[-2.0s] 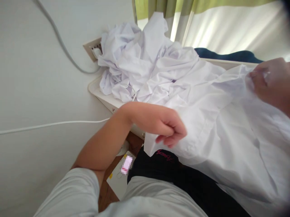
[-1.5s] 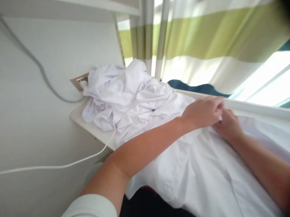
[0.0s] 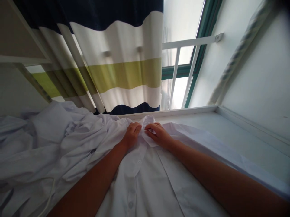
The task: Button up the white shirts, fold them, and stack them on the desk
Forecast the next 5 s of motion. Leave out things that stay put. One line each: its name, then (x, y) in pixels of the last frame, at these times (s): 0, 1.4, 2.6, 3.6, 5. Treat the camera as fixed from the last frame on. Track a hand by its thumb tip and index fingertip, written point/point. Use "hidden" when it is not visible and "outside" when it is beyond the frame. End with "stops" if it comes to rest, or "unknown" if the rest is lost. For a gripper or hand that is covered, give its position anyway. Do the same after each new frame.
white button-up shirt: (152, 169) (152, 176) stops
left hand: (140, 126)/(141, 131) (143, 131)/(146, 136) (146, 133)/(147, 137) (144, 133)/(144, 138) (146, 132)/(148, 135)

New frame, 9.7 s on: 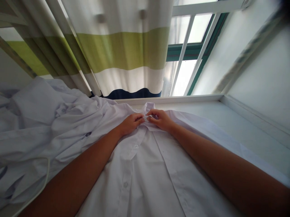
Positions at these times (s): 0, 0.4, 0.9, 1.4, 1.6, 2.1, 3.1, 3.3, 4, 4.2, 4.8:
left hand: (146, 120)/(146, 122) (146, 122)/(146, 123) (148, 124)/(147, 123) (149, 123)/(147, 123) (148, 123)/(147, 123) (146, 118)/(145, 122) (144, 113)/(142, 120) (144, 114)/(142, 120) (146, 119)/(142, 122) (147, 125)/(146, 124) (145, 116)/(141, 116)
right hand: (148, 119)/(147, 118) (147, 120)/(147, 121) (148, 120)/(148, 121) (148, 120)/(148, 121) (148, 120)/(147, 121) (148, 121)/(146, 118) (150, 116)/(150, 113) (150, 117)/(150, 113) (157, 106)/(157, 104) (159, 106)/(160, 104) (158, 107)/(157, 106)

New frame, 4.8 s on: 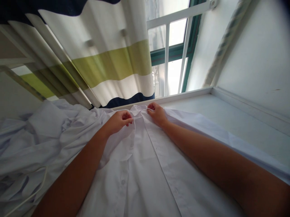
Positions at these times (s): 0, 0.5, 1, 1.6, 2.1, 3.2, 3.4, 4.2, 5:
white button-up shirt: (146, 160) (146, 161) (150, 166) (155, 167) (142, 165) (137, 149) (137, 151) (138, 154) (138, 154)
left hand: (135, 120)/(132, 120) (136, 131)/(136, 130) (136, 135)/(136, 133) (135, 135)/(136, 134) (132, 131)/(134, 130) (135, 131)/(138, 130) (136, 132)/(139, 130) (137, 133)/(140, 132) (138, 133)/(140, 132)
right hand: (148, 110)/(148, 109) (140, 118)/(141, 115) (145, 136)/(142, 136) (148, 137)/(147, 135) (138, 131)/(135, 131) (141, 132)/(136, 129) (140, 131)/(137, 130) stops

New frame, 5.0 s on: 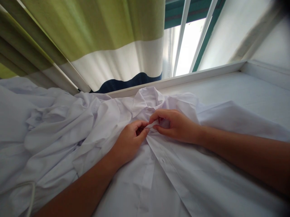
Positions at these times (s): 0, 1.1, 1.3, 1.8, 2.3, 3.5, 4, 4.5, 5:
white button-up shirt: (157, 162) (157, 160) (157, 160) (158, 161) (158, 161) (159, 167) (159, 167) (162, 163) (164, 165)
left hand: (152, 128)/(155, 126) (151, 128)/(154, 126) (151, 128)/(153, 127) (152, 129)/(154, 127) (152, 127)/(155, 126) (155, 133)/(154, 132) (152, 134)/(152, 133) (150, 136)/(148, 136) (152, 148)/(146, 150)
right hand: (157, 127)/(151, 125) (157, 127)/(152, 121) (156, 127)/(152, 121) (156, 128)/(153, 122) (155, 126)/(153, 121) (156, 132)/(153, 128) (156, 133)/(153, 128) (164, 122)/(158, 118) (170, 120)/(160, 117)

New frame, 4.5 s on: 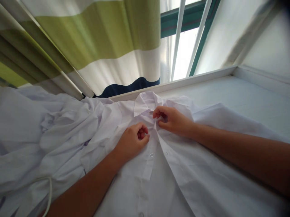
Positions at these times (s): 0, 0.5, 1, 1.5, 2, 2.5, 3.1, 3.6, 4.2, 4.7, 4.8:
white button-up shirt: (159, 160) (161, 160) (158, 156) (162, 158) (169, 161) (162, 157) (158, 155) (155, 159) (156, 159) (159, 156) (159, 156)
left hand: (148, 136)/(147, 136) (150, 146)/(145, 148) (145, 130)/(141, 138) (145, 129)/(146, 140) (159, 165)/(149, 167) (157, 137)/(155, 145) (156, 138)/(155, 144) (154, 142)/(155, 143) (154, 139)/(155, 150) (159, 146)/(162, 148) (159, 146)/(162, 148)
right hand: (161, 123)/(156, 120) (166, 122)/(157, 119) (170, 157)/(161, 156) (170, 149)/(168, 147) (176, 155)/(172, 151) (156, 141)/(156, 138) (157, 140)/(155, 139) (151, 144)/(152, 141) (152, 147)/(153, 143) (155, 144)/(155, 143) (156, 143)/(155, 142)

